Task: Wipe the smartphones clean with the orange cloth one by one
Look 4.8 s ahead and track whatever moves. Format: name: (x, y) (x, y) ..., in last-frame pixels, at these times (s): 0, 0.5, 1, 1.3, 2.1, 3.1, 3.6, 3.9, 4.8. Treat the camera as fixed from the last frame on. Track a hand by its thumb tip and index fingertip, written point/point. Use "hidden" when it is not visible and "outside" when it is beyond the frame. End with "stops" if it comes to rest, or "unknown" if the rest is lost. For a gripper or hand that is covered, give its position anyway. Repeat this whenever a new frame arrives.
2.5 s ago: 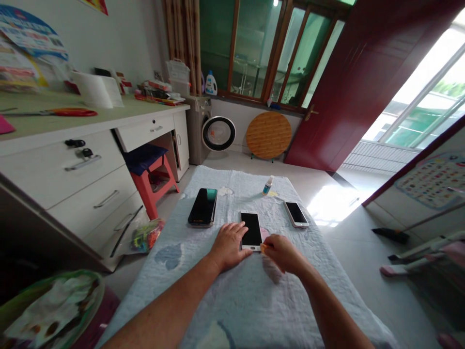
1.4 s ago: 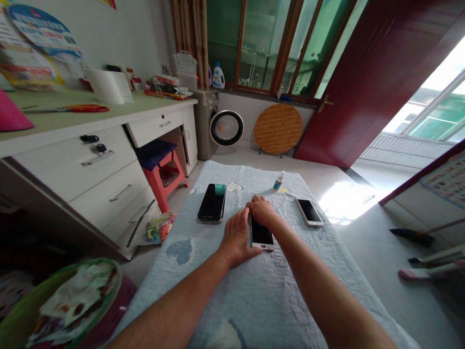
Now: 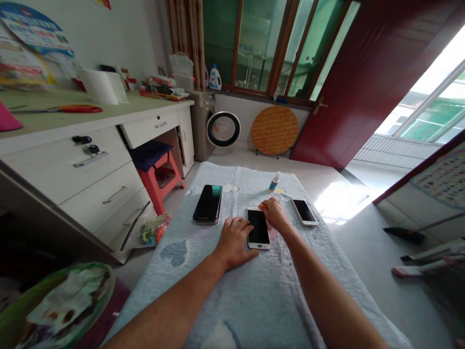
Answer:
small orange cloth: (262, 207) (247, 204) (260, 205) (267, 218) (265, 234) (267, 216) (273, 248) (271, 229) (249, 208)
right hand: (263, 207)/(261, 210) (248, 204)/(248, 207) (262, 205)/(262, 209) (267, 216)/(266, 222) (268, 234)/(265, 237) (266, 215)/(265, 221) (274, 247)/(275, 257) (272, 229)/(272, 237) (251, 206)/(249, 207)

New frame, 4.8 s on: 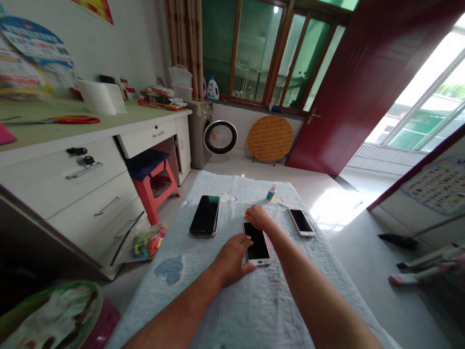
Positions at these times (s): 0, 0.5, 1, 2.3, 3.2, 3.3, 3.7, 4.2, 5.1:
small orange cloth: (246, 218) (241, 220) (242, 225) (255, 256) (253, 252) (254, 247) (253, 221) (248, 247) (244, 223)
left hand: (254, 267)/(255, 245) (255, 268)/(255, 245) (256, 267)/(254, 241) (257, 267)/(254, 229) (258, 266)/(252, 234) (257, 267)/(252, 236) (257, 268)/(254, 238) (256, 267)/(251, 229) (256, 265)/(256, 242)
right hand: (248, 216)/(246, 218) (240, 220)/(240, 220) (241, 224)/(241, 227) (257, 259)/(254, 268) (258, 257)/(250, 258) (257, 250)/(251, 254) (254, 221)/(252, 225) (253, 248)/(246, 253) (248, 221)/(246, 226)

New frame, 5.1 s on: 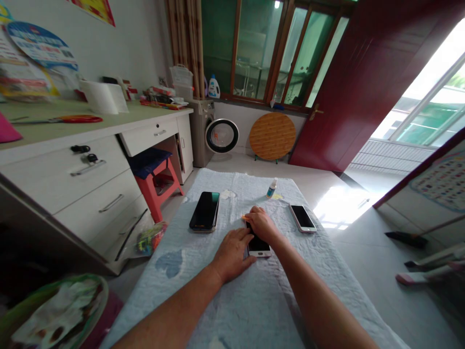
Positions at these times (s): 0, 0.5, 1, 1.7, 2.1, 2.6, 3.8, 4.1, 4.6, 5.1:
small orange cloth: (244, 219) (261, 225) (250, 250) (266, 254) (272, 240) (271, 247) (243, 214) (249, 224) (249, 258) (263, 256)
left hand: (255, 260)/(256, 238) (258, 260)/(255, 237) (257, 272)/(255, 238) (254, 258)/(254, 237) (253, 259)/(254, 237) (254, 259)/(254, 237) (252, 259)/(255, 237) (250, 260)/(256, 237) (249, 245)/(254, 237) (241, 245)/(255, 237)
right hand: (248, 217)/(247, 222) (261, 228)/(260, 232) (254, 256)/(249, 259) (272, 255)/(263, 255) (275, 241)/(270, 238) (273, 247)/(272, 255) (243, 213)/(243, 215) (252, 223)/(246, 226) (250, 257)/(249, 258) (267, 256)/(264, 257)

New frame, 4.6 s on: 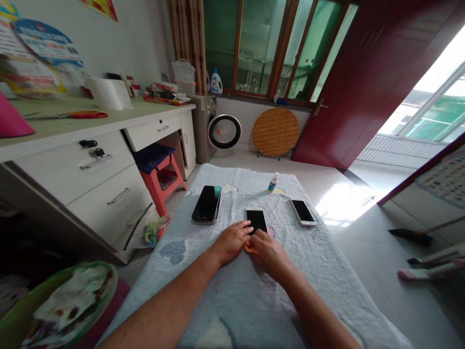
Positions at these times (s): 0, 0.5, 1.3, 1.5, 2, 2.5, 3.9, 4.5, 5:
white smartphone with pink back: (257, 225) (256, 227) (257, 228) (257, 228) (250, 224) (244, 222) (252, 231) stops
small orange cloth: (248, 248) (263, 247) (271, 241) (273, 240) (264, 240) (271, 230) (269, 234) (255, 234) (253, 236)
left hand: (249, 237)/(254, 230) (241, 237)/(255, 229) (254, 255)/(254, 229) (257, 257)/(255, 229) (259, 243)/(253, 222) (244, 238)/(235, 207) (260, 256)/(249, 227) (254, 256)/(244, 229) (254, 258)/(245, 229)
right hand: (250, 247)/(249, 248) (267, 247)/(263, 248) (269, 234)/(266, 237) (271, 233)/(267, 235) (260, 234)/(254, 232) (269, 228)/(266, 226) (267, 227)/(265, 226) (256, 234)/(252, 235) (256, 236)/(252, 235)

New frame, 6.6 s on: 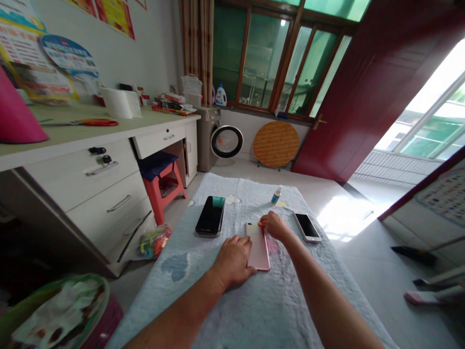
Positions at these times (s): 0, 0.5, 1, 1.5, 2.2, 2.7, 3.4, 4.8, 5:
small orange cloth: (262, 224) (267, 239) (273, 270) (263, 244) (251, 223) (257, 232) (250, 225) (260, 225) (251, 224)
right hand: (263, 221)/(260, 224) (268, 237)/(267, 243) (274, 267)/(271, 279) (267, 242)/(261, 246) (254, 221)/(251, 223) (258, 233)/(254, 237) (251, 225)/(249, 230) (261, 223)/(259, 226) (253, 223)/(251, 225)

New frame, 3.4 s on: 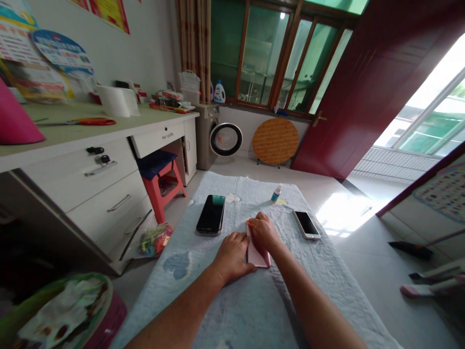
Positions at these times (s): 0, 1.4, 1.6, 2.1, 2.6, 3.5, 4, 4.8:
small orange cloth: (250, 223) (260, 223) (251, 222) (247, 231) (247, 229) (251, 226) (248, 222) (250, 221)
left hand: (257, 270)/(254, 243) (257, 269)/(253, 243) (257, 269)/(253, 244) (254, 270)/(246, 223) (256, 270)/(244, 223) (258, 270)/(250, 231) (260, 269)/(258, 242) (261, 269)/(258, 243)
right hand: (251, 224)/(249, 228) (261, 221)/(260, 224) (254, 221)/(251, 223) (248, 230)/(244, 235) (247, 228)/(244, 231) (253, 228)/(249, 232) (250, 221)/(246, 224) (252, 221)/(248, 223)

